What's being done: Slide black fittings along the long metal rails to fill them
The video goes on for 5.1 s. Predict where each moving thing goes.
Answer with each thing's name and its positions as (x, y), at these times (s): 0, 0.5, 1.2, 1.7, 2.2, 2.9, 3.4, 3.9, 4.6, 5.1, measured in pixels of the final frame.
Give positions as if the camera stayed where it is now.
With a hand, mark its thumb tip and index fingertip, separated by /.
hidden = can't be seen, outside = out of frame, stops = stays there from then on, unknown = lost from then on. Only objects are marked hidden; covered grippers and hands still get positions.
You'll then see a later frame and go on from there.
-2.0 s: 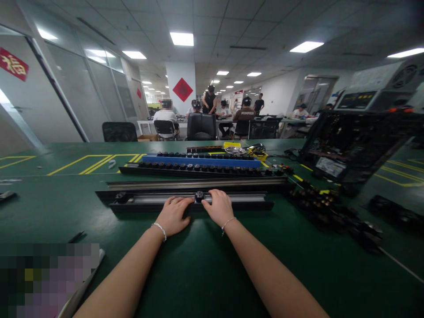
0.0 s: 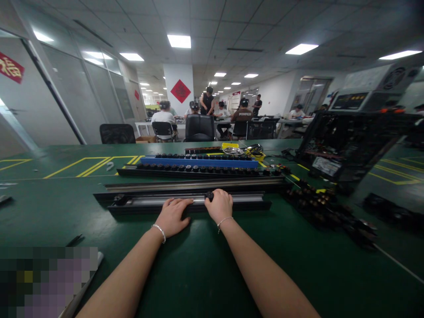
round black fitting: (210, 196) (215, 196) (219, 196) (221, 196) (225, 195) (232, 196) (234, 196) (237, 196) (239, 197) (244, 196)
right hand: (208, 198)/(211, 195) (214, 198)/(215, 196) (217, 198)/(219, 197) (219, 198)/(220, 197) (224, 197)/(225, 197) (231, 197)/(232, 197) (232, 197)/(234, 198) (235, 196)/(236, 197) (237, 197)/(239, 197) (242, 197)/(244, 198)

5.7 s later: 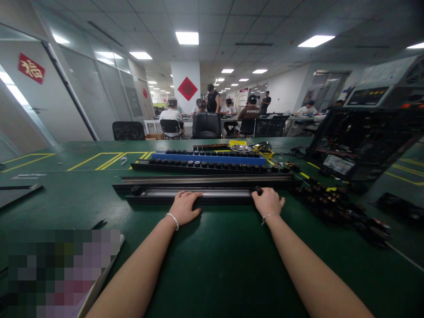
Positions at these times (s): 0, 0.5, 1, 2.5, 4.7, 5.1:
round black fitting: (259, 191) (264, 191) (268, 192) (277, 192) hidden (358, 231)
left hand: (199, 210)/(203, 195) (199, 208)/(202, 196) (198, 208)/(202, 196) (198, 208)/(202, 196) (150, 191)/(145, 190) (149, 192)/(145, 189)
right hand: (257, 192)/(258, 193) (261, 192)/(264, 192) (265, 192)/(268, 191) (274, 191)/(276, 192) unknown

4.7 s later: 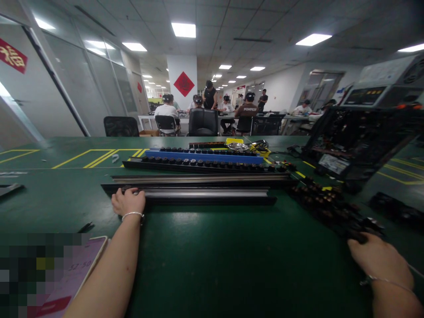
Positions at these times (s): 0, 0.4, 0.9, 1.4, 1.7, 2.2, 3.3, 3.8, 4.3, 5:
round black fitting: (131, 192) (130, 192) (130, 192) (133, 192) (135, 193) (141, 193) (147, 192) (147, 191) stops
left hand: (142, 191)/(137, 190) (141, 192)/(136, 189) (141, 192)/(138, 189) (143, 192)/(141, 189) (145, 192)/(144, 189) (150, 193)/(149, 189) (156, 193)/(154, 189) stops

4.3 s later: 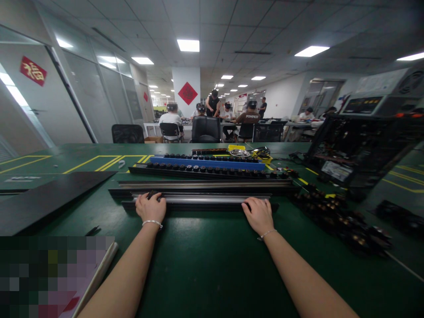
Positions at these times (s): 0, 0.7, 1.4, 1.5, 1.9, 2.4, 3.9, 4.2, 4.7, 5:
round black fitting: (152, 196) (155, 196) (160, 197) (160, 197) (161, 196) (163, 196) (166, 196) stops
left hand: (160, 199)/(160, 195) (163, 199)/(162, 195) (167, 200)/(166, 195) (167, 200)/(166, 195) (168, 199)/(167, 195) (170, 199)/(168, 195) (174, 200)/(171, 196) stops

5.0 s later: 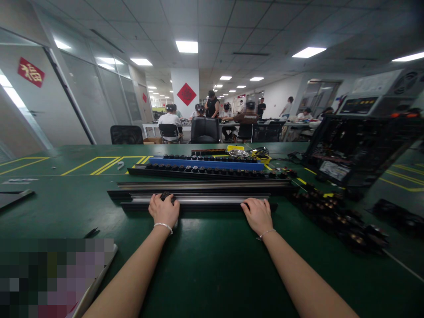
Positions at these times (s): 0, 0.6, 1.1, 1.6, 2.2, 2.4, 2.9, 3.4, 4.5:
round black fitting: (167, 197) (168, 197) (169, 197) (169, 197) (173, 197) (174, 197) (175, 196) (180, 197) (186, 197)
left hand: (175, 201)/(172, 197) (176, 201)/(173, 197) (177, 201)/(174, 197) (177, 201)/(174, 197) (182, 202)/(178, 196) (183, 202)/(178, 196) (183, 201)/(180, 196) (186, 203)/(184, 196) (191, 204)/(191, 198)

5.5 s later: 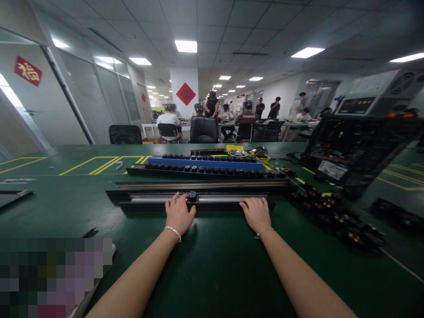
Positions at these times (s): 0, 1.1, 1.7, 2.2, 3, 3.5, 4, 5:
round black fitting: (192, 197) (196, 197) (203, 196) (204, 197) (205, 197) (206, 197) (207, 197) (212, 197)
left hand: (192, 206)/(189, 197) (193, 207)/(192, 200) (198, 213)/(198, 199) (199, 214)/(200, 200) (199, 213)/(200, 199) (199, 212)/(201, 198) (199, 212)/(200, 199) (198, 212)/(200, 202)
right hand: (241, 203)/(242, 204) (241, 203)/(242, 205) (226, 207)/(226, 200) (206, 201)/(208, 193) (204, 199)/(207, 194) (205, 198)/(208, 194) (206, 198)/(209, 195) (211, 198)/(214, 195)

